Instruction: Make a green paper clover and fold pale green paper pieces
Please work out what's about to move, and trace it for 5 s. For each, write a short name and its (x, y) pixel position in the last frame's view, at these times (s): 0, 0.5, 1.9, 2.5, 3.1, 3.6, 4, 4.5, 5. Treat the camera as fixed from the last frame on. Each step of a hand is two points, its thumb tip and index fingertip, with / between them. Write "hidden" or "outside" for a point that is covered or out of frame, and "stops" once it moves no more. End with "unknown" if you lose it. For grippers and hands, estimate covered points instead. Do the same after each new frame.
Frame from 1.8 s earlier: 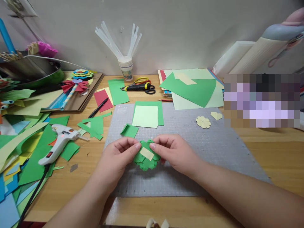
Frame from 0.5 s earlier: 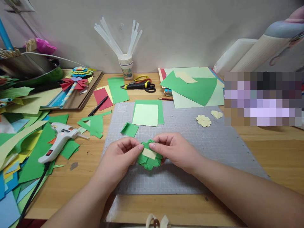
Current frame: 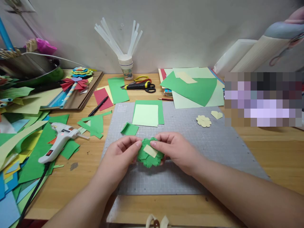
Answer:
green paper clover: (151, 153) (149, 149) (150, 149) (151, 149) (149, 146) (150, 146) (151, 152) (152, 154) (149, 149)
left hand: (144, 142)/(143, 145) (145, 144)/(140, 148) (148, 147)/(143, 152) (149, 149)/(144, 154) (147, 146)/(144, 150) (148, 147)/(144, 151) (148, 151)/(142, 155) (150, 153)/(144, 157) (148, 148)/(142, 152)

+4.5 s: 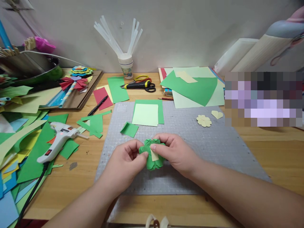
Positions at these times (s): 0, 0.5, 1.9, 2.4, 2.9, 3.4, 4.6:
green paper clover: (152, 154) (149, 149) (144, 139) (147, 136) (149, 137) (144, 136) (145, 131)
left hand: (150, 154)/(144, 157) (148, 148)/(142, 152) (132, 144)/(138, 142) (137, 137)/(134, 136) (142, 138)/(137, 139) (140, 136)/(133, 140) unknown
right hand: (149, 146)/(155, 152) (147, 144)/(148, 151) (160, 129)/(151, 138) (153, 134)/(158, 142) (153, 132)/(157, 135) (147, 141)/(155, 146) (150, 137)/(155, 142)

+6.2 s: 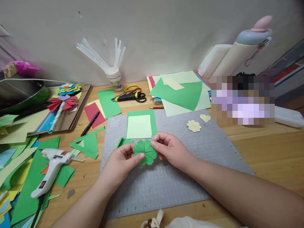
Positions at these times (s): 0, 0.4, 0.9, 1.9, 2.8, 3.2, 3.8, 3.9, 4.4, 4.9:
green paper clover: (145, 153) (145, 153) (145, 158) (149, 153) (147, 157) (145, 157) (145, 161) (145, 160) stops
left hand: (147, 153)/(145, 151) (149, 156)/(148, 152) (132, 159)/(144, 154) (138, 151)/(142, 151) (138, 152)/(135, 141) (142, 154)/(136, 136) (144, 155)/(133, 132) (145, 155)/(133, 132) (145, 155)/(136, 134) (143, 153)/(138, 135)
right hand: (150, 143)/(155, 147) (149, 145)/(155, 149) (155, 144)/(154, 142) (147, 151)/(148, 154) (145, 153)/(146, 158) (145, 154)/(149, 160) (145, 159)/(154, 165) (144, 161)/(152, 166) (145, 159)/(149, 164) (146, 159)/(147, 163)

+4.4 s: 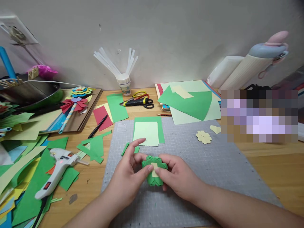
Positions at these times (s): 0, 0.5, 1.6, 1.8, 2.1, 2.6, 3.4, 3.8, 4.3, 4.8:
green paper clover: (154, 170) (155, 170) (153, 165) (153, 165) (155, 166) (159, 165) (158, 168) (160, 171) (159, 168) (159, 167)
left hand: (153, 164)/(144, 141) (151, 162)/(146, 142) (147, 161)/(149, 163) (148, 161)/(150, 160) (148, 162)/(151, 163) (147, 164)/(151, 166) (148, 165)/(151, 167) (146, 163)/(149, 163) (137, 146)/(138, 146) (139, 151)/(132, 150)
right hand: (153, 169)/(157, 175) (154, 169)/(155, 173) (151, 164)/(155, 172) (153, 163)/(157, 174) (154, 165)/(160, 176) (156, 159)/(159, 169) (156, 169)/(166, 176) (157, 170)/(163, 176) (158, 167)/(160, 172) (158, 166)/(159, 172)

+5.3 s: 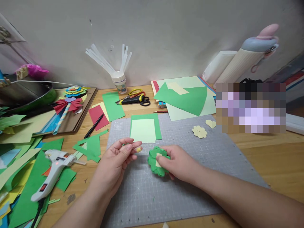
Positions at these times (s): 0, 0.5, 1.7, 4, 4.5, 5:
tiny pale yellow paper scrap: (138, 149) (153, 154) (162, 159) hidden hidden hidden
left hand: (135, 144)/(133, 140) (135, 146)/(146, 143) (133, 153)/(158, 162) unknown
right hand: (156, 158)/(161, 166) (156, 156)/(154, 152) (162, 163)/(165, 166) (161, 226)/(148, 198) unknown

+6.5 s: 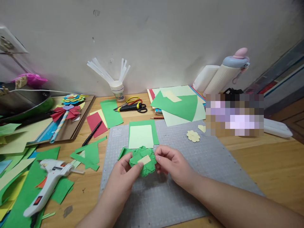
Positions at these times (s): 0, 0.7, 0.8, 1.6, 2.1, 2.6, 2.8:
green paper clover: (143, 161) (143, 159) (144, 160) (148, 166) (149, 161) (151, 164) (152, 160)
left hand: (146, 159)/(147, 153) (145, 158)/(146, 156) (146, 158)/(146, 157) (151, 165)/(148, 170) (151, 161)/(149, 159) (138, 166)/(147, 164) (136, 158)/(139, 151)
right hand: (154, 157)/(159, 164) (155, 156)/(160, 164) (156, 154)/(160, 164) (149, 166)/(157, 174) (149, 161)/(155, 166) (156, 150)/(152, 162) (152, 156)/(152, 160)

